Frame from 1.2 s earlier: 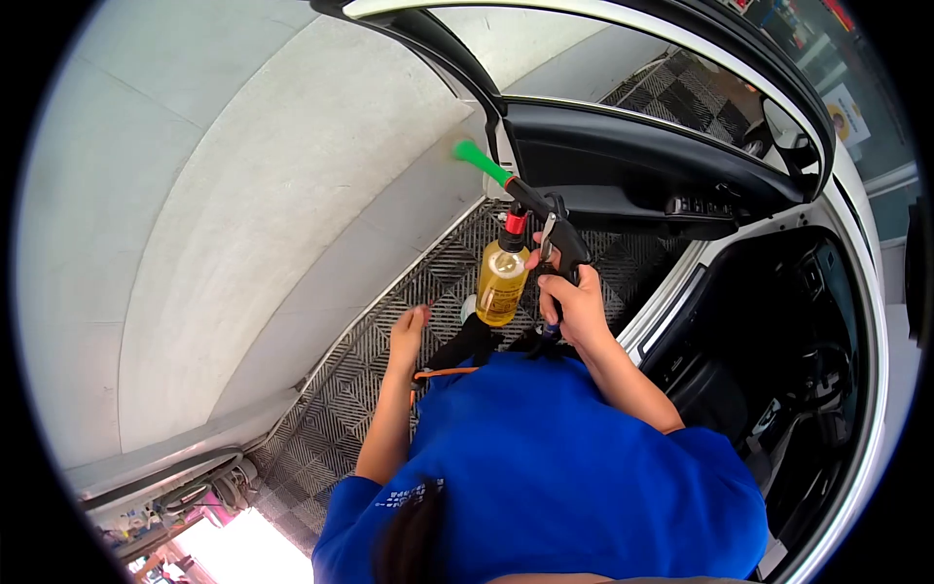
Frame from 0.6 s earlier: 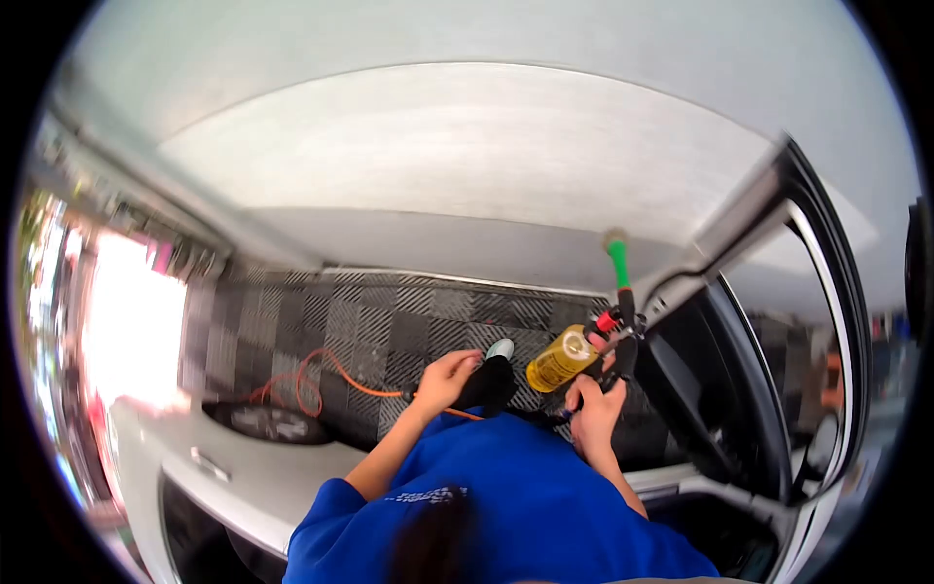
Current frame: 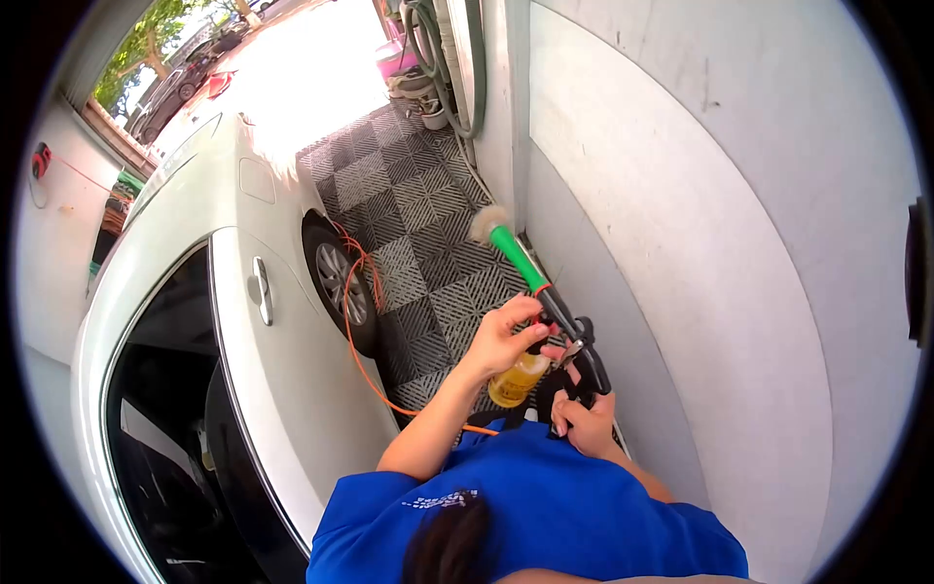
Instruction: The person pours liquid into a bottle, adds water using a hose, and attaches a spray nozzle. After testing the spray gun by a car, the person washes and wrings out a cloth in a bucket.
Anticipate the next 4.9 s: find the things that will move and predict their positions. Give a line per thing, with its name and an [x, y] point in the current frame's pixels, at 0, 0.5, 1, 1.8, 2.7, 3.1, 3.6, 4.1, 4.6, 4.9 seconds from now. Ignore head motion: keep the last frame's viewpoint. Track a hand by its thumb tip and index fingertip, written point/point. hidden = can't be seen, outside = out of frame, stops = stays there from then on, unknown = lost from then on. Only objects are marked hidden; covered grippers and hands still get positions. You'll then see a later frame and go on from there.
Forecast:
spray gun with yellow bottle and air line: [549, 343] [458, 131] [349, 87] [334, 37] [373, 36] [380, 40] [378, 39] [376, 41] [380, 48] [383, 50]
left hand: [546, 334]/[550, 315] [444, 156]/[431, 141] [350, 90]/[346, 89] [332, 37]/[332, 39] [376, 33]/[374, 36] [382, 37]/[381, 40] [380, 37]/[379, 40] [378, 39]/[377, 42] [386, 44]/[385, 47] [389, 46]/[388, 49]
right hand: [562, 408]/[565, 344] [449, 135]/[459, 118] [349, 70]/[347, 77] outside outside [382, 30]/[387, 29] [394, 41]/[395, 42] stops

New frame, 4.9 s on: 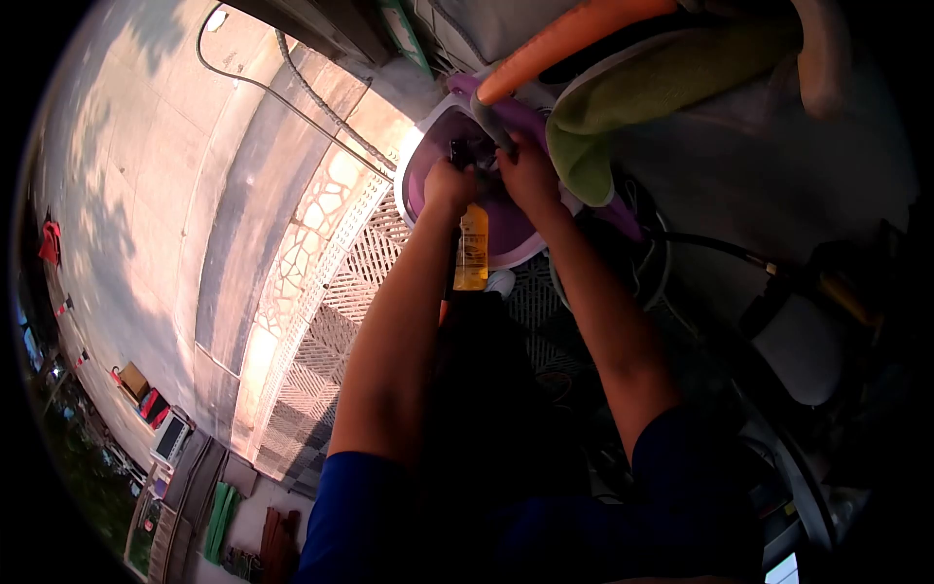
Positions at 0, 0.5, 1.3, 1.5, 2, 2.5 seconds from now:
orange water hose with grey end: [511, 76] [500, 66] [471, 60] [458, 53] [458, 45] [475, 44]
left hand: [476, 171]/[463, 173] [476, 166]/[459, 165] [468, 167]/[462, 172] [472, 168]/[465, 175] [457, 157]/[449, 157] [452, 164]/[448, 162]
right hand: [501, 150]/[507, 137] [501, 154]/[508, 126] [491, 163]/[497, 136] [481, 165]/[484, 139] [491, 154]/[491, 150] [507, 150]/[507, 141]

